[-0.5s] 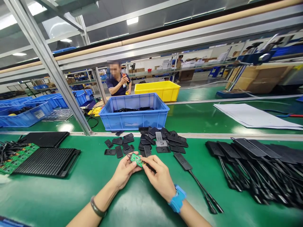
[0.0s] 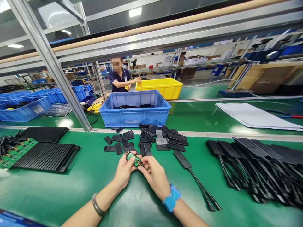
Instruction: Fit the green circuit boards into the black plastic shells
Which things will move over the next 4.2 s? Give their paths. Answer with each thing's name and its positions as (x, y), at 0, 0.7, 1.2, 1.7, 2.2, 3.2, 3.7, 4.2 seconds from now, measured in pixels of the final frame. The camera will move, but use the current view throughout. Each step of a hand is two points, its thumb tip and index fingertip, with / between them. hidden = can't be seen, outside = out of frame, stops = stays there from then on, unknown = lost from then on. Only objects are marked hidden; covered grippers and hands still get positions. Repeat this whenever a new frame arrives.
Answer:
small green circuit board with black cables: (134, 160) (132, 160) (145, 148) (134, 156) (131, 160) (130, 159) (134, 158) (136, 158)
left hand: (135, 156)/(135, 153) (133, 155)/(131, 150) (134, 157)/(134, 150) (135, 160)/(135, 148) (134, 156)/(133, 154) (132, 155)/(131, 152) (143, 168)/(139, 156) (144, 168)/(141, 159)
right hand: (140, 166)/(140, 162) (136, 166)/(141, 174) (152, 152)/(154, 161) (141, 161)/(146, 170) (138, 167)/(142, 176) (138, 164)/(141, 170) (145, 155)/(146, 143) (149, 150)/(147, 148)

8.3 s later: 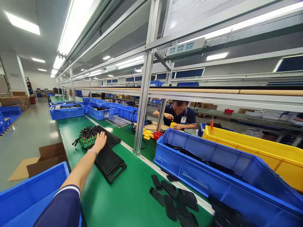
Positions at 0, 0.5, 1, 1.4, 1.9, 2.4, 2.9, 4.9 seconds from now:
panel of green circuit boards with cables: (90, 140) (91, 136) (132, 159) outside outside outside outside outside
left hand: (108, 140)/(109, 137) (103, 135)/(101, 135) (126, 147)/(121, 147) outside outside outside outside outside

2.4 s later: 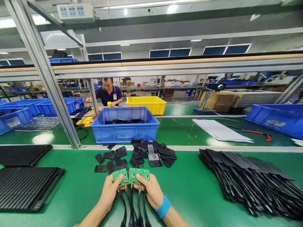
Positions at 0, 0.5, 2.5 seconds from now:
left hand: (125, 173)/(127, 176) (132, 179)/(133, 180) (136, 201)/(125, 177)
right hand: (136, 173)/(134, 173) (132, 176)/(131, 176) (134, 184)/(132, 170)

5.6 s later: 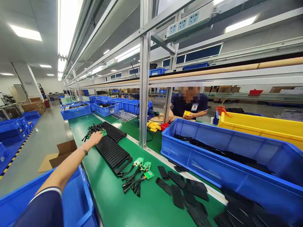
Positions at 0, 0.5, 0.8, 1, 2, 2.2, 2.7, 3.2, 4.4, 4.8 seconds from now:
panel of green circuit boards with cables: (98, 134) (97, 132) (98, 130) (118, 133) outside outside outside outside outside outside
left hand: (104, 141)/(105, 137) (109, 132)/(108, 129) (98, 124)/(96, 122) (114, 130)/(112, 128) outside outside outside outside outside outside

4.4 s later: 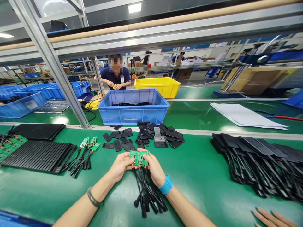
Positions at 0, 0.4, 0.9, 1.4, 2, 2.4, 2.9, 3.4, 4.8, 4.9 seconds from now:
panel of green circuit boards with cables: (139, 157) (139, 158) (141, 155) (130, 152) (84, 148) (90, 148) stops
small green circuit board with black cables: hidden hidden hidden (143, 161) (145, 168) (137, 156) (131, 161) (141, 150) (133, 155) (132, 155)
black plastic shell base: hidden hidden hidden hidden hidden hidden hidden (136, 144) (129, 153) (128, 152)
left hand: (137, 159)/(139, 156) (140, 162)/(139, 159) (141, 160)/(140, 154) (138, 159)/(132, 148) (88, 152)/(87, 137) (120, 136)/(120, 129) (148, 142)/(147, 136) (143, 134)/(141, 137) (132, 156)/(132, 145) (132, 156)/(132, 145)
right hand: (142, 152)/(138, 150) (137, 157)/(137, 154) (142, 153)/(140, 149) (136, 159)/(137, 151) (142, 174)/(143, 163) (141, 165)/(142, 166) (138, 165)/(134, 160) (149, 153)/(143, 150) (141, 158)/(136, 154) (140, 159)/(136, 154)

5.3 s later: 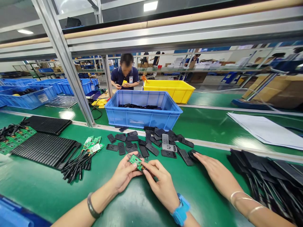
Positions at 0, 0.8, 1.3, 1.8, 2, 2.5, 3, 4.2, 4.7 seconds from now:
black plastic shell base: (134, 161) (132, 163) (133, 164) (135, 163) (136, 163) (139, 166) (141, 169) (178, 165) (178, 165)
black plastic shell cover: hidden hidden hidden hidden (154, 146) (145, 169) (143, 168) (178, 163) (178, 163)
left hand: (137, 163)/(137, 154) (135, 160)/(134, 157) (137, 161)/(134, 158) (143, 170)/(139, 159) (143, 170)/(139, 158) (149, 182)/(148, 169) (151, 185)/(150, 169) (144, 176)/(144, 161) (92, 152)/(93, 147)
right hand: (145, 170)/(139, 163) (139, 172)/(139, 181) (139, 170)/(139, 180) (155, 156)/(153, 150) (159, 154)/(155, 148) (149, 164)/(149, 161) (147, 164)/(148, 159) (160, 167)/(155, 159) (145, 172)/(141, 169)

